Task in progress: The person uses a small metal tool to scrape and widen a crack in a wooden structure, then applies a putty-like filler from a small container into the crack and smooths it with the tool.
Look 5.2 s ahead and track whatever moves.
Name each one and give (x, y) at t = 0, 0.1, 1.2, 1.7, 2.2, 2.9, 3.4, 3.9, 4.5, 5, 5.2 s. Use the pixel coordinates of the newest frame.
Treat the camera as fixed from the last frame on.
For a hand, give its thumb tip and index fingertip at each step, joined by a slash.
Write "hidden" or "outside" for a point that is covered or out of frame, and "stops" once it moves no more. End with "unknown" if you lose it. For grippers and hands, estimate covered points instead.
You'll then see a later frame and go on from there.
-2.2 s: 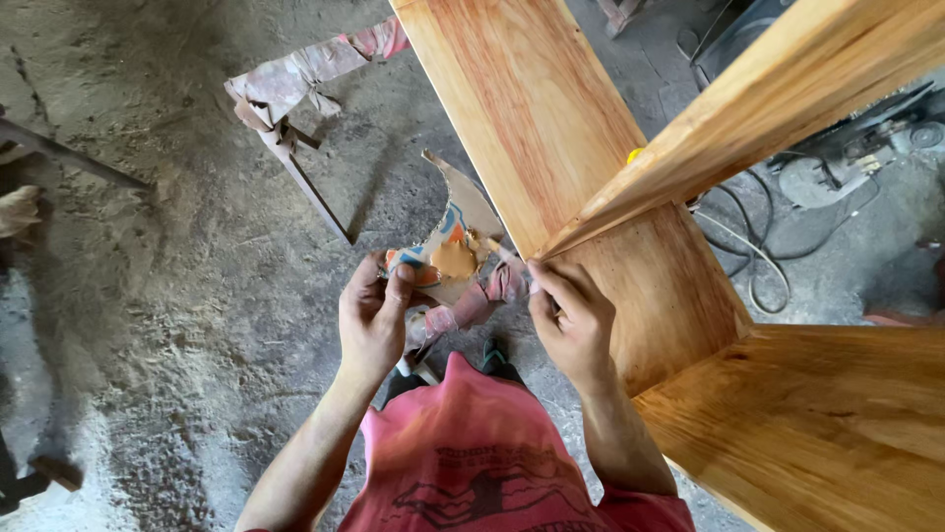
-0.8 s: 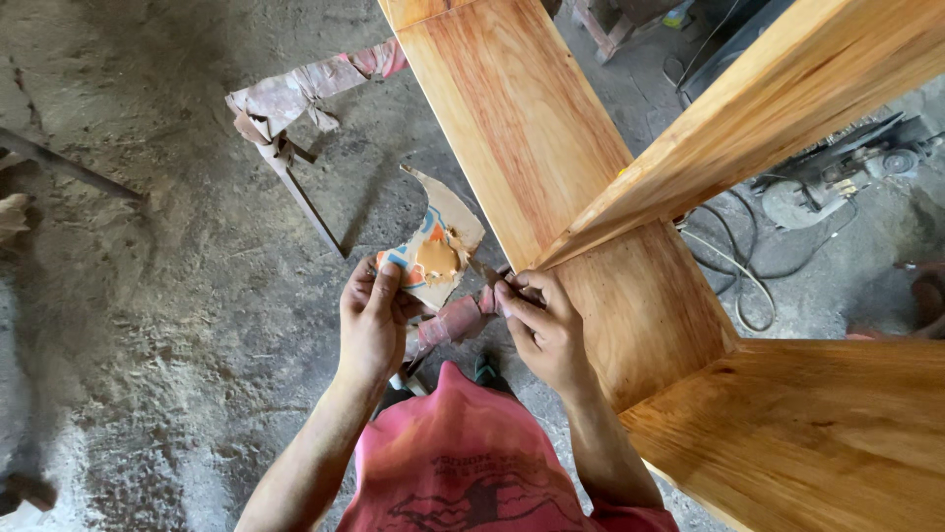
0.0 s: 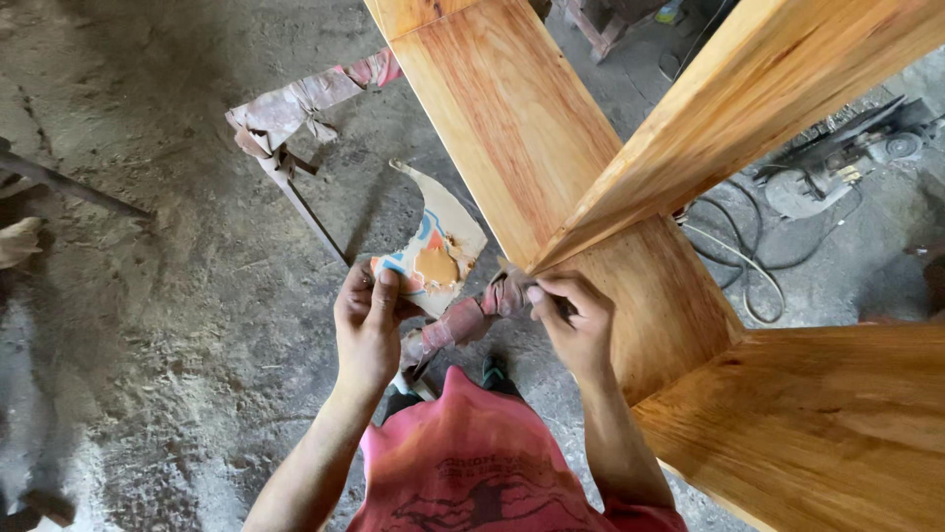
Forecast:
torn cardboard scrap with putty: (436, 253) (442, 256) (422, 257) (453, 284) (434, 293) (431, 299) (415, 317) (458, 306) (442, 291) (445, 285) (449, 286)
small metal putty knife: (526, 281) (529, 280) (674, 232) (759, 109) (773, 95) (759, 130) (721, 164) (742, 119) (733, 104) (737, 94) (738, 90)
left hand: (385, 274)/(400, 271) (392, 275)/(404, 273) (374, 285)/(385, 279) (408, 306)/(420, 302) (389, 315)/(401, 310) (389, 320)/(402, 318) (386, 345)/(389, 342) (436, 317)/(438, 321) (420, 305)/(421, 304) (424, 298)/(426, 297) (428, 299)/(429, 300)
right hand: (530, 291)/(532, 282) (541, 290)/(546, 280) (666, 249)/(677, 235) (733, 146)/(759, 121) (746, 128)/(777, 102) (738, 140)/(782, 115) (701, 181)/(728, 164) (723, 136)/(752, 122) (727, 128)/(748, 109) (725, 120)/(757, 99) (719, 124)/(749, 103)

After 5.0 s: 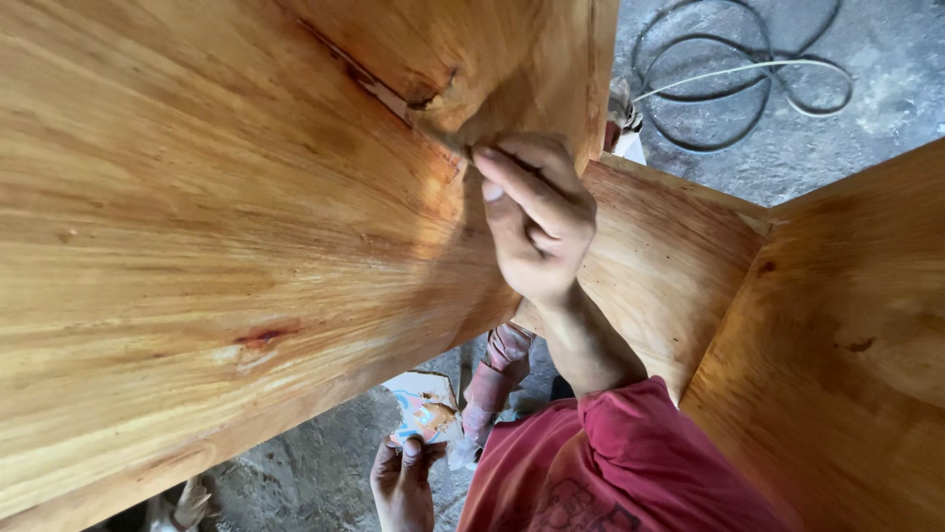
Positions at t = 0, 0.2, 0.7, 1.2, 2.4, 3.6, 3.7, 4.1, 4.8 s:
small metal putty knife: (459, 149) (461, 135) (462, 125) (483, 117) (483, 101) (465, 169) (457, 171) (498, 169) (478, 173)
right hand: (482, 175)/(480, 149) (483, 178)/(481, 153) (481, 165)/(476, 140) (509, 150)/(497, 126) (495, 136)/(490, 104) (471, 206)/(477, 167) (471, 217)/(472, 183) (494, 201)/(512, 161) (483, 226)/(497, 183)

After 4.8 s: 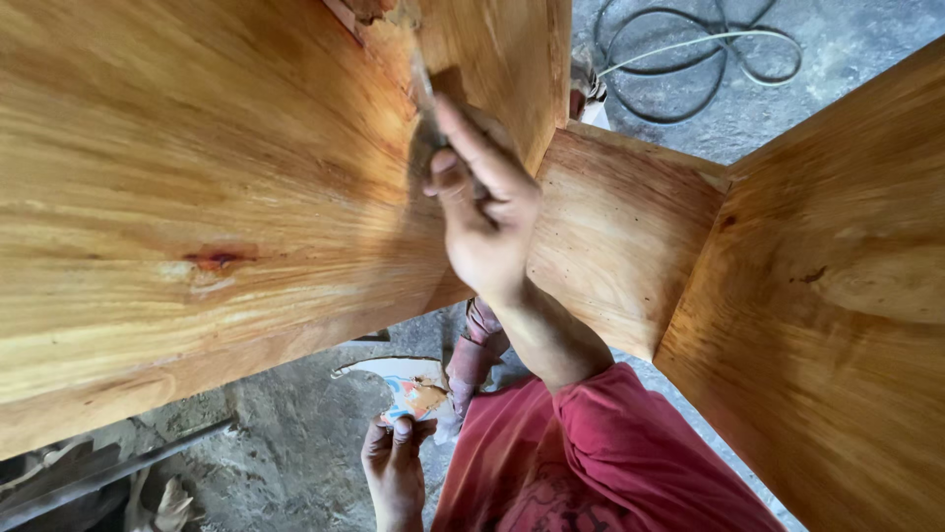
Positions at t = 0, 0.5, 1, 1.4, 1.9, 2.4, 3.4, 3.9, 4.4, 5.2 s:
torn cardboard scrap with putty: (415, 390) (412, 391) (348, 394) (341, 402) (358, 394) (399, 409) (397, 399) stops
small metal putty knife: (428, 106) (397, 141) (412, 391) (401, 398) (421, 415) (518, 136) (473, 18) (447, 29) (410, 38) outside
left hand: (400, 421)/(406, 418) (394, 427)/(401, 421) (326, 444)/(332, 431) (316, 457)/(323, 444) (336, 447)/(342, 435) (378, 452)/(383, 441) (377, 440)/(382, 428) stops
right hand: (440, 163)/(447, 112) (423, 179)/(423, 137) (449, 387)/(425, 382) (437, 403)/(409, 396) (441, 423)/(422, 427) (526, 170)/(532, 138) (486, 66)/(479, 27) (479, 81)/(466, 44) (433, 93)/(426, 55) (460, 43)/(431, 8)

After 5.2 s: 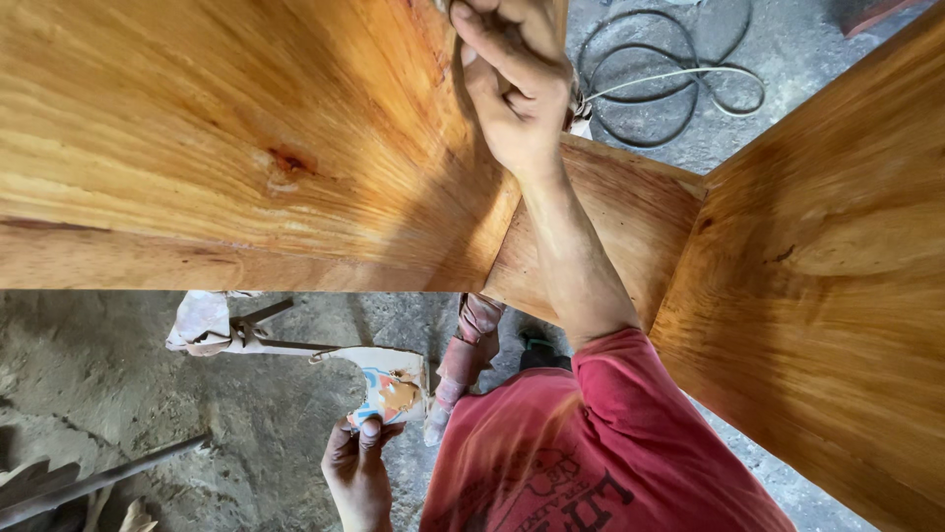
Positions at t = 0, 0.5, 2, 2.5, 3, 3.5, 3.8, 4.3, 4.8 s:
small metal putty knife: (444, 9) (446, 23) (467, 67) (425, 104) (412, 73) (446, 75) (431, 76) (441, 114) (464, 88)
right hand: (476, 49)/(459, 15) (474, 81)/(468, 39) (466, 126)/(480, 81) (417, 126)/(432, 75) (411, 116)/(423, 60) (451, 107)/(466, 53) (445, 123)/(457, 67) (442, 131)/(457, 77) (465, 119)/(476, 76)

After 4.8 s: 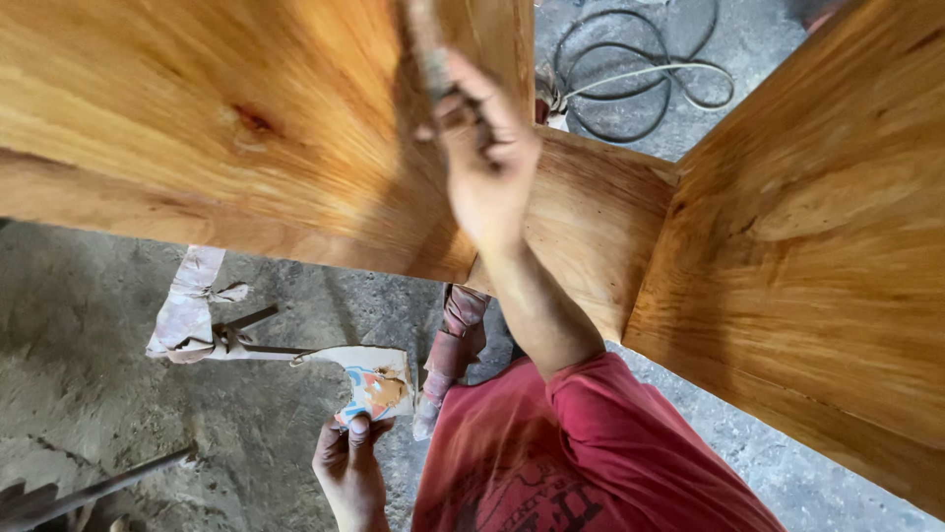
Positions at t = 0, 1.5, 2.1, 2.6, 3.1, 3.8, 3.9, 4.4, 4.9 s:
small metal putty knife: (436, 74) (403, 29) (423, 23) (457, 59) (421, 65) (428, 78) (417, 79) (426, 89) (401, 64)
right hand: (438, 105)/(445, 61) (409, 95)/(403, 45) (432, 92)/(422, 36) (456, 96)/(464, 42) (423, 99)/(429, 56) (433, 109)/(442, 64) (423, 110)/(431, 67) (429, 108)/(433, 64) (408, 94)/(411, 47)

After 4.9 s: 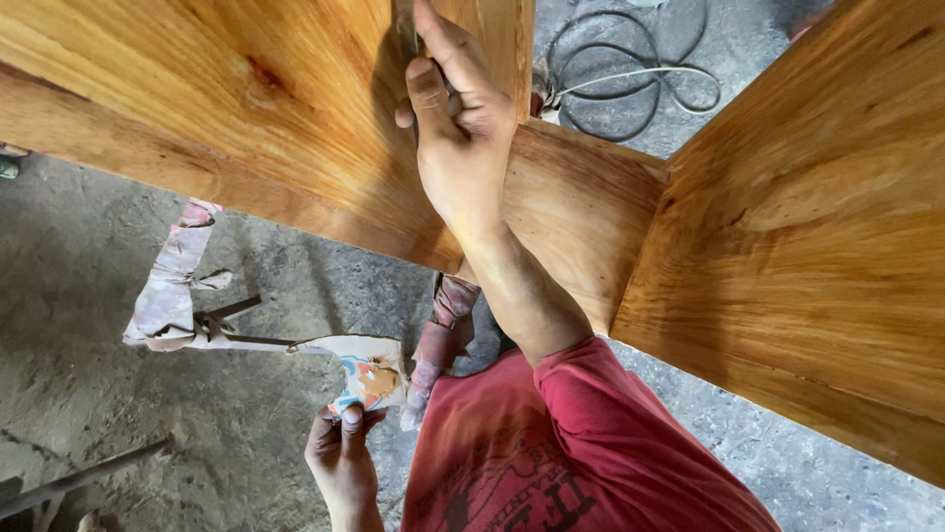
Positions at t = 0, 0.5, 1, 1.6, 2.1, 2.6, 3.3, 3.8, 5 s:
torn cardboard scrap with putty: (371, 372) (372, 374) (368, 376) (368, 375) (370, 384) (339, 375) (367, 413) (367, 428) (417, 375)
small metal putty knife: (412, 41) (441, 32) (434, 69) (405, 61) (438, 56) (446, 120) (526, 258) (517, 299) (484, 296)
left hand: (350, 410)/(355, 402) (351, 413)/(355, 403) (350, 415)/(352, 404) (348, 413)/(352, 405) (350, 426)/(356, 414) (322, 431)/(333, 415) (336, 430)/(342, 412) (340, 461)/(347, 451) (403, 395)/(403, 398)
right hand: (417, 73)/(423, 24) (448, 63)/(454, 12) (444, 77)/(450, 30) (422, 93)/(425, 45) (448, 72)/(445, 35) (458, 157)/(461, 116) (526, 264)/(528, 241) (517, 309)/(519, 287) (481, 300)/(477, 295)

